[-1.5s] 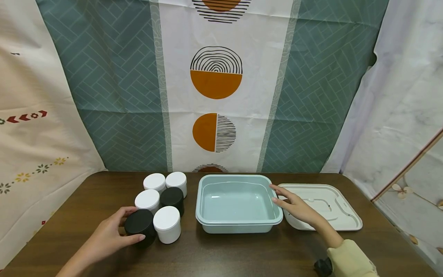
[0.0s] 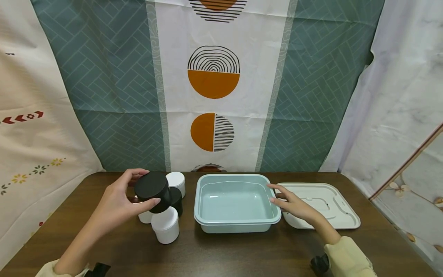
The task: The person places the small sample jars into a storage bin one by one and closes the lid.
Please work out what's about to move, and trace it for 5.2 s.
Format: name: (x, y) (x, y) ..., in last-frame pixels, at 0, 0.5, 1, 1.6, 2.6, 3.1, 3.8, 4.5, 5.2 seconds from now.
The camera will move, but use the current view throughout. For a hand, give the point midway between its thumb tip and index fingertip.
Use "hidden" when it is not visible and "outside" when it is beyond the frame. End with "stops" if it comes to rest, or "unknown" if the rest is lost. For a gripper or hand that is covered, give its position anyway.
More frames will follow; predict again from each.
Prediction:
black sample jar: (153, 192) (194, 188) (226, 191) (250, 201) (260, 208) stops
left hand: (151, 187) (192, 183) (224, 187) (249, 197) (258, 206) (251, 203) (206, 192) (168, 206) (164, 219)

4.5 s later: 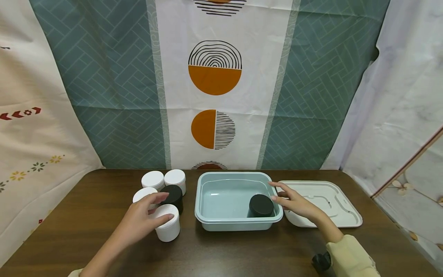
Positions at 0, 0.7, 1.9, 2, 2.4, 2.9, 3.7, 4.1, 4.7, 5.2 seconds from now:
white sample jar: (167, 223) (167, 222) (176, 203) (181, 199) (204, 188) (232, 184) (251, 185) (251, 189) (256, 190) (254, 190)
left hand: (169, 205) (165, 218) (172, 196) (176, 194) (200, 183) (230, 180) (250, 182) (251, 186) (252, 191) (243, 182)

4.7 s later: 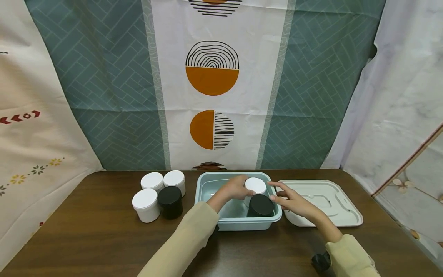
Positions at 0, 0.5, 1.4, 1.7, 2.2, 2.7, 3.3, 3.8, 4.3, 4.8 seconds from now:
white sample jar: (146, 205) (146, 205) (146, 205) (146, 205) (146, 205) (146, 204) (141, 198) (149, 186) (178, 178) (209, 182)
left hand: (251, 191) (241, 182) (177, 179) (156, 183) (144, 197) (144, 200) (139, 190) (147, 179) (173, 172) (206, 177)

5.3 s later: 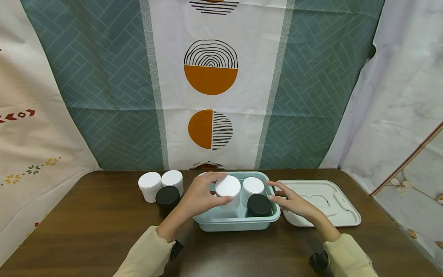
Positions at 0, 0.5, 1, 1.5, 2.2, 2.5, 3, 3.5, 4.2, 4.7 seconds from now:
white sample jar: (228, 192) (233, 201) (234, 205) stops
black sample jar: (167, 201) (167, 201) (167, 201) (167, 201) (167, 201) (167, 201) (167, 201) (166, 202) (166, 198) (171, 188)
left hand: (227, 188) (233, 198) (234, 204) (236, 204) (205, 186) (183, 184) (165, 190) (166, 196) (165, 193) (169, 181)

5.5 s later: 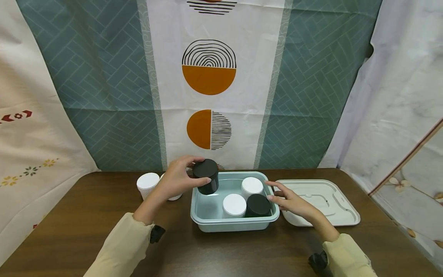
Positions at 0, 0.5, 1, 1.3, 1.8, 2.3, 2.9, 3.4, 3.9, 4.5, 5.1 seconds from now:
black sample jar: (206, 176) (222, 181) (226, 187) stops
white sample jar: (148, 185) (148, 185) (148, 185) (148, 185) (148, 185) (148, 185) (148, 185) (148, 185) (150, 188) (146, 189) (142, 178)
left hand: (205, 171) (221, 176) (225, 183) (225, 182) (226, 183) (222, 182) (178, 174) (152, 176) (149, 181) (145, 180) (141, 170)

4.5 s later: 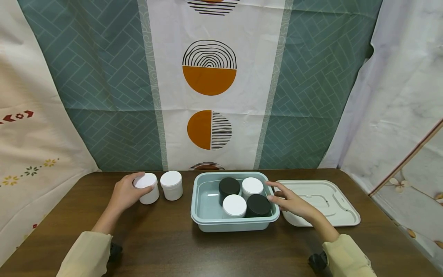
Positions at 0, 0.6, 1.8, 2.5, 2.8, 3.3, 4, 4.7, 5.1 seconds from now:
white sample jar: (147, 189) (143, 178) (198, 180) (210, 201) (211, 204) stops
left hand: (145, 180) (141, 171) (198, 176) (211, 197) (211, 203) (212, 207) (184, 181) (170, 178) (170, 179)

